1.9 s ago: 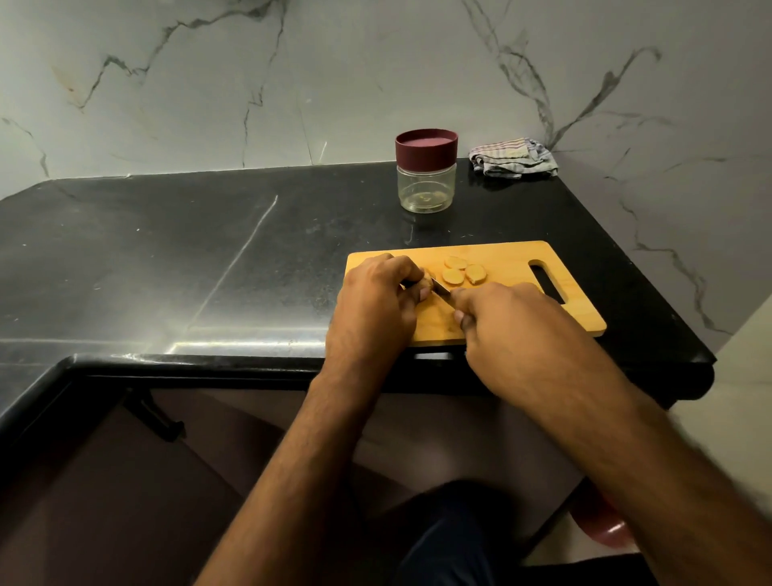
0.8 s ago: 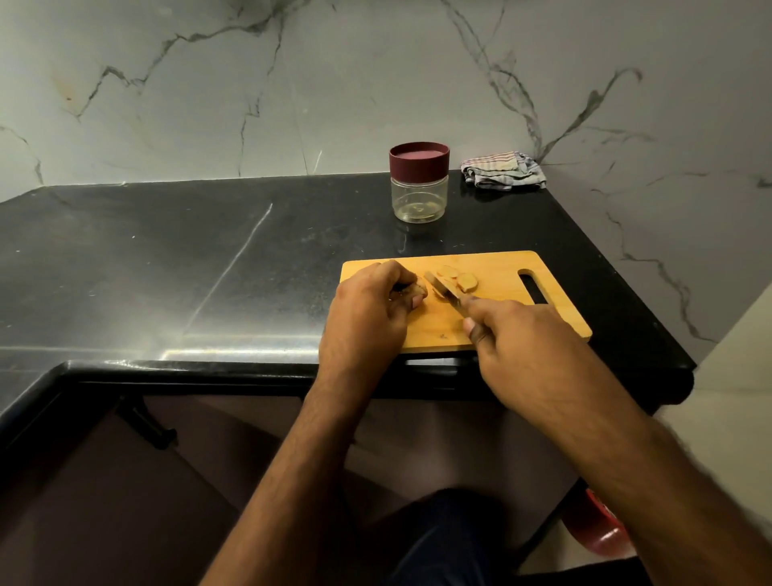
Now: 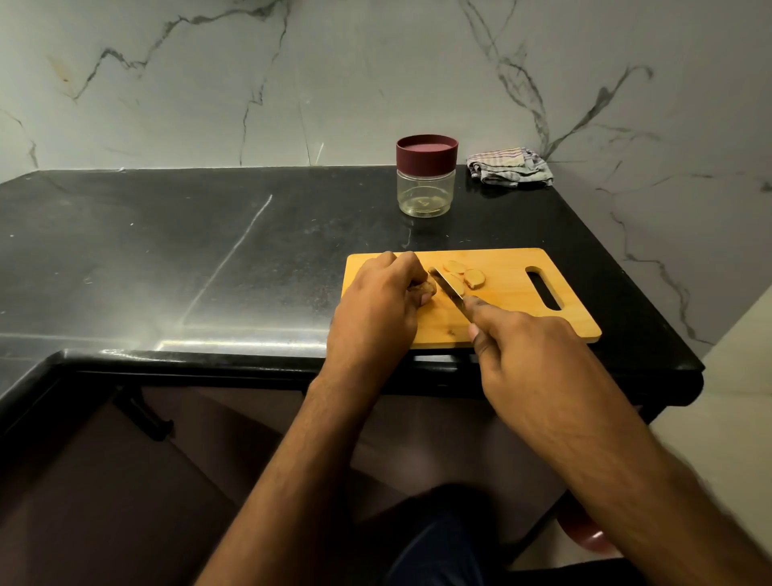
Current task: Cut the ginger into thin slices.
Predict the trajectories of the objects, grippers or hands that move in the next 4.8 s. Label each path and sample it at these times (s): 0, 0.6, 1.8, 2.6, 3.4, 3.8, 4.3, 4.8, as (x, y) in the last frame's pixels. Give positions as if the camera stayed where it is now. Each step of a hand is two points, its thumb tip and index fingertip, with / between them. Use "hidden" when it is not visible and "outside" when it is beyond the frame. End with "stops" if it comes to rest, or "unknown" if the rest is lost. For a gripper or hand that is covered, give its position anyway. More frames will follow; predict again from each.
small kitchen knife: (451, 292) (447, 290) (444, 298) (447, 288) (430, 309) (434, 289) (434, 295) (427, 288)
piece of ginger root: (427, 288) (427, 288) (422, 289) (415, 289) stops
left hand: (427, 284)/(424, 281) (427, 284)/(424, 281) (418, 287)/(421, 290) (421, 290)/(417, 279) (412, 297)/(410, 288) (415, 295)/(412, 284) (415, 292)/(413, 287) (409, 290)/(415, 287)
right hand: (467, 312)/(457, 264) (466, 308)/(452, 261) (463, 304)/(442, 282) (463, 298)/(449, 266) (440, 319)/(427, 283) (448, 309)/(438, 266) (448, 316)/(439, 265) (442, 307)/(424, 268)

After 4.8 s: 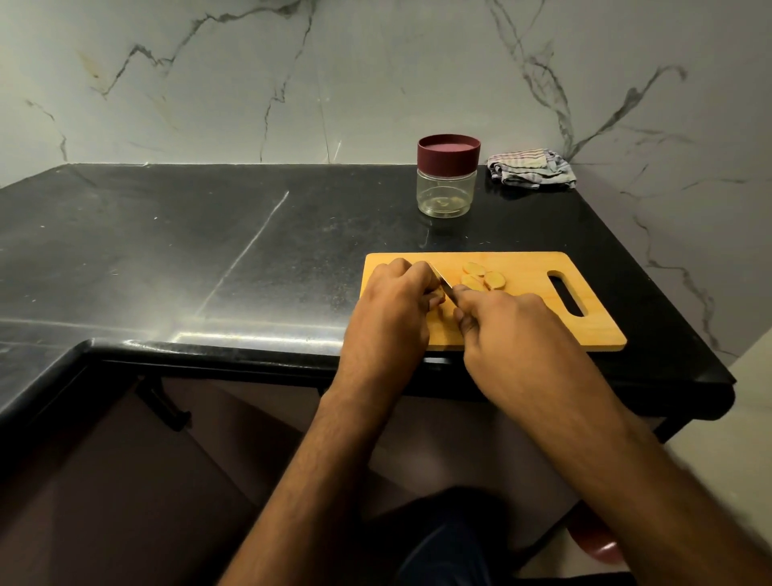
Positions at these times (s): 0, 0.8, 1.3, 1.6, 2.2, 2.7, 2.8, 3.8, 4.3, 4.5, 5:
small kitchen knife: (448, 290) (462, 299) (456, 294) (450, 290) (456, 301) (454, 306) (453, 305) (469, 300) (477, 279) (467, 281) (452, 309)
right hand: (463, 309)/(445, 270) (473, 310)/(462, 271) (469, 317)/(458, 275) (469, 310)/(451, 275) (468, 303)/(450, 291) (468, 333)/(452, 302) (467, 329)/(451, 299) (489, 310)/(474, 284) (495, 301)/(487, 260) (486, 300)/(476, 259) (463, 320)/(451, 285)

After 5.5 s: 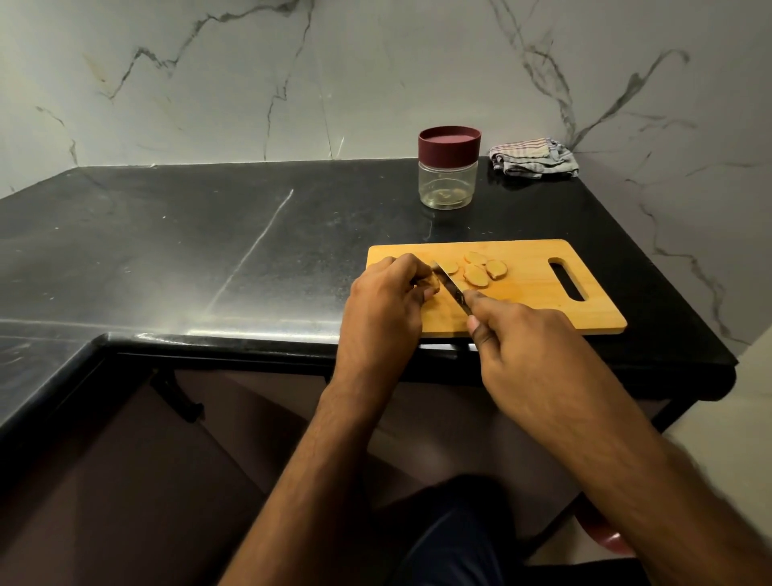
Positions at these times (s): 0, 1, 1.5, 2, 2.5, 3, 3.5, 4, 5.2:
left hand: (427, 283)/(429, 274) (421, 284)/(423, 287) (418, 287)/(423, 289) (419, 283)/(421, 287) (424, 288)/(426, 289) (421, 286)/(425, 289) (426, 286)/(428, 285) (435, 287)/(432, 273) (425, 287)/(427, 285)
right hand: (467, 303)/(457, 261) (459, 293)/(447, 272) (456, 295)/(445, 272) (455, 300)/(441, 282) (465, 314)/(446, 290) (471, 310)/(453, 298) (483, 324)/(467, 297) (464, 309)/(450, 290) (465, 304)/(454, 264)

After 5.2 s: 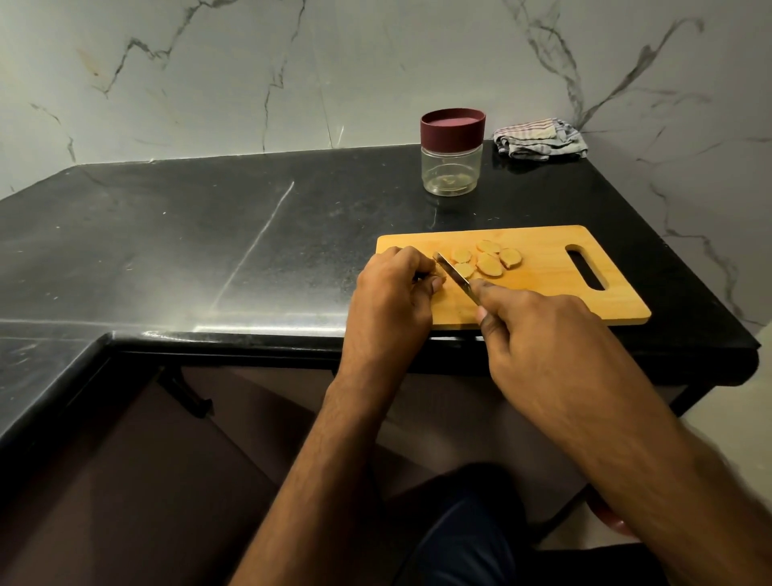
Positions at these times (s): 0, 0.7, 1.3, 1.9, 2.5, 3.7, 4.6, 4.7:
small kitchen knife: (460, 280) (455, 278) (456, 278) (453, 279) (445, 279) (458, 286) (471, 298) (470, 295)
right hand: (475, 293)/(462, 251) (473, 290)/(460, 246) (474, 281)/(456, 252) (468, 285)/(450, 263) (464, 310)/(445, 281) (476, 323)/(457, 290) (498, 322)/(480, 291) (495, 318)/(472, 280)

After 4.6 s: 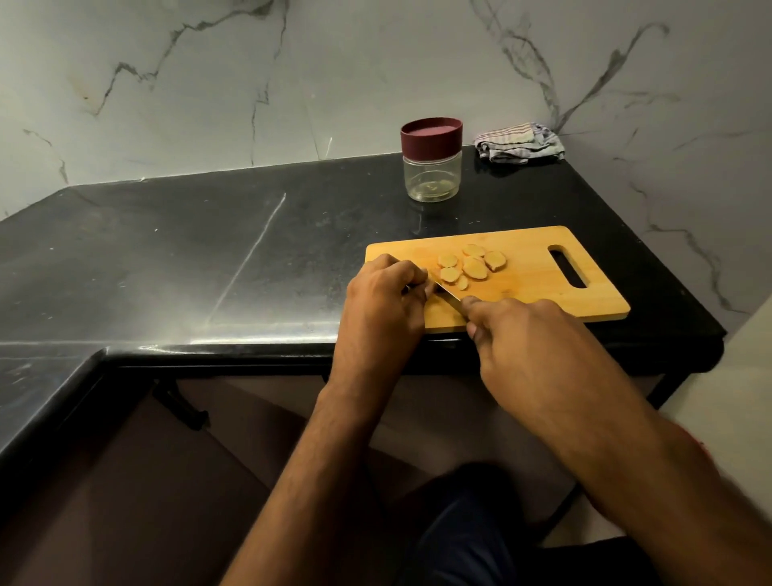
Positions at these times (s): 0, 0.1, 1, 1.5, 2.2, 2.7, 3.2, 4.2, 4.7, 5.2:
small kitchen knife: (450, 300) (449, 297) (460, 272) (451, 283) (448, 282) (445, 287) (451, 281) (452, 291) (447, 291) (438, 286)
left hand: (427, 281)/(426, 282) (426, 281)/(425, 282) (424, 282)/(426, 276) (425, 282)/(425, 268) (426, 287)/(428, 284) (429, 286)/(427, 289) (425, 282)/(426, 295) (424, 282)/(427, 291) (422, 284)/(426, 292) (413, 292)/(420, 304)
right hand: (475, 321)/(459, 292) (472, 317)/(450, 283) (478, 289)/(465, 263) (467, 295)/(455, 264) (464, 297)/(452, 260) (462, 298)/(448, 259) (473, 292)/(458, 256) (466, 305)/(451, 262) (457, 301)/(441, 262) (456, 301)/(433, 278)

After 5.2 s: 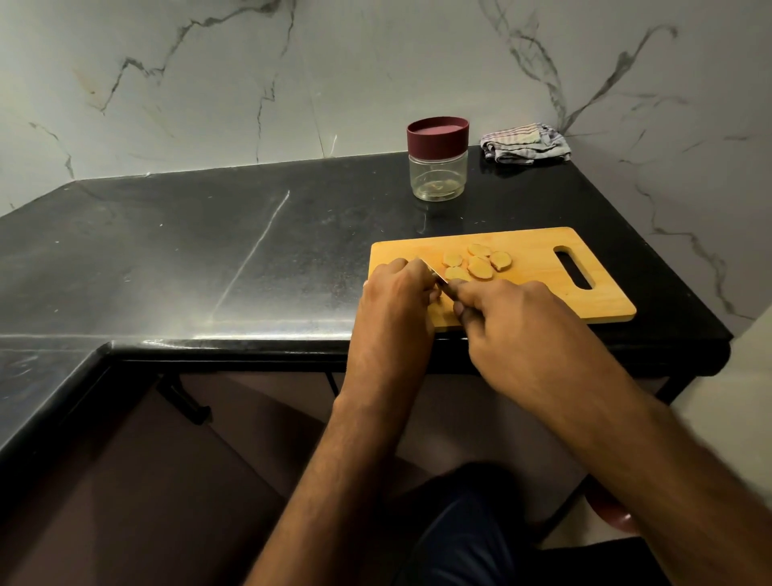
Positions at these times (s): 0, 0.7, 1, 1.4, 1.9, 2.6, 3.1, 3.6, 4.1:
small kitchen knife: (444, 285) (446, 289) (436, 280) (440, 287) (456, 290) (454, 286) (458, 292) (461, 297) (479, 290)
left hand: (418, 291)/(426, 302) (417, 293)/(429, 303) (416, 293)/(429, 302) (418, 291)/(430, 300) (438, 292)/(445, 304) (445, 287)/(442, 276) stops
right hand: (462, 300)/(439, 277) (458, 305)/(440, 274) (450, 302)/(432, 274) (455, 315)/(439, 282) (470, 323)/(454, 284) (463, 293)/(450, 269) (474, 295)/(478, 307) (488, 322)/(500, 341) (494, 301)/(481, 282)

